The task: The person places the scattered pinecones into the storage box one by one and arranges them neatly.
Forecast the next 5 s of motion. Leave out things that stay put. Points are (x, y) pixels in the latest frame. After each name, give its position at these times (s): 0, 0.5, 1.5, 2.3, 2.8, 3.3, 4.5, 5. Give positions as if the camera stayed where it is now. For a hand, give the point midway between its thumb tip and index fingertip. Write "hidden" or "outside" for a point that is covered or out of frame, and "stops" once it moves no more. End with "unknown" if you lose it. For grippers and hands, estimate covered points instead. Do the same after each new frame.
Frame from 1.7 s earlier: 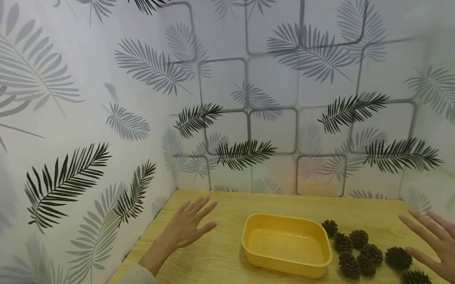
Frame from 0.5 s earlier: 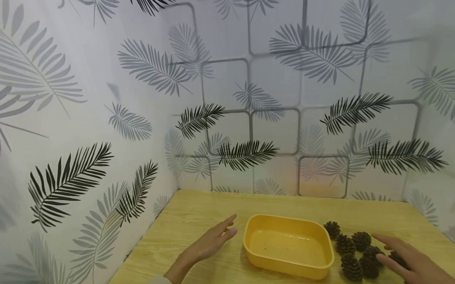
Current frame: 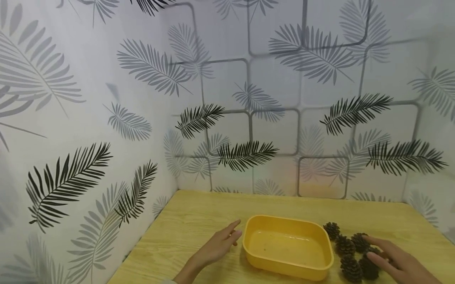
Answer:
dark brown pinecone: (350, 269) (350, 269) (350, 269) (350, 269) (348, 265) (346, 262) (341, 242) (337, 240)
left hand: (241, 218) (241, 214) (247, 225) (247, 227) stops
right hand: (352, 234) (348, 238) (341, 246) (335, 253) unknown

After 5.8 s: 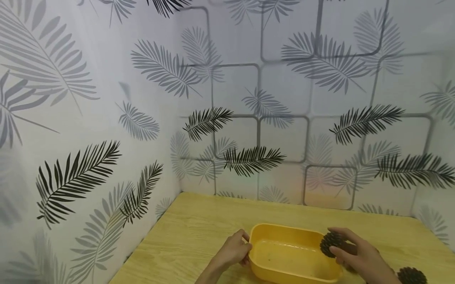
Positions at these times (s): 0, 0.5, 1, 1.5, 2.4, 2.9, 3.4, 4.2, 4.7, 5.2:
dark brown pinecone: (331, 245) (317, 236) (302, 231) (292, 230) (275, 230) (270, 233) (267, 234) (265, 237) stops
right hand: (322, 229) (308, 223) (294, 218) (285, 217) (268, 219) (263, 223) (260, 224) (259, 228) (261, 228) (269, 227)

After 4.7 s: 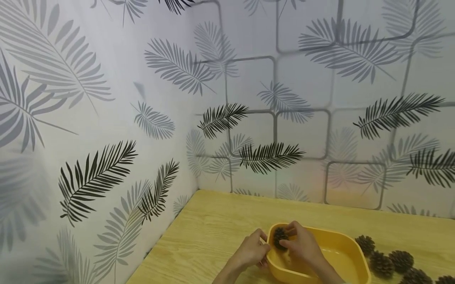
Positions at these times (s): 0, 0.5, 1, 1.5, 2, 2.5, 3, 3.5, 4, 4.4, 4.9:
right hand: (279, 228) (287, 228) (289, 229) (292, 227) (297, 227) (306, 223) (315, 223) (325, 225) (336, 226) (348, 229) (360, 234)

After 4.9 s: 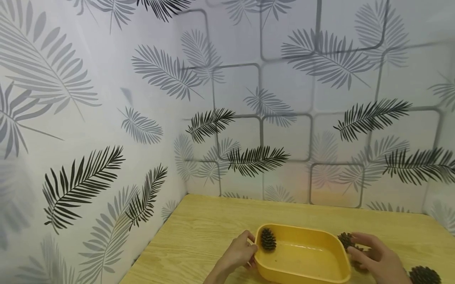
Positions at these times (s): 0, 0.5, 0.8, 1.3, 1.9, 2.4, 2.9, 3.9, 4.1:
right hand: (341, 230) (356, 235) (363, 237) unknown

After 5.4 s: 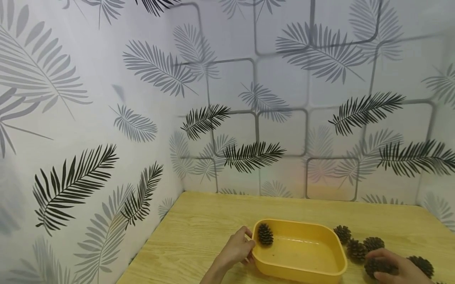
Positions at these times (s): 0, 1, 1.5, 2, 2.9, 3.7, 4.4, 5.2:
dark brown pinecone: (377, 267) (373, 260) (365, 253) (359, 248) (343, 242) (327, 237) (317, 236) (303, 235)
right hand: (355, 251) (353, 244) (349, 238) (344, 232) (332, 228) (318, 223) (309, 221) (296, 220)

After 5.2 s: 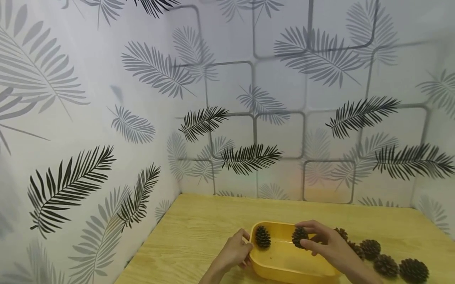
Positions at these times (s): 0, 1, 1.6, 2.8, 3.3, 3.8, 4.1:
dark brown pinecone: (301, 237) (283, 247) (274, 249) (262, 260) stops
right hand: (294, 223) (277, 234) (269, 237) (264, 248) (269, 242) (291, 233) (302, 231)

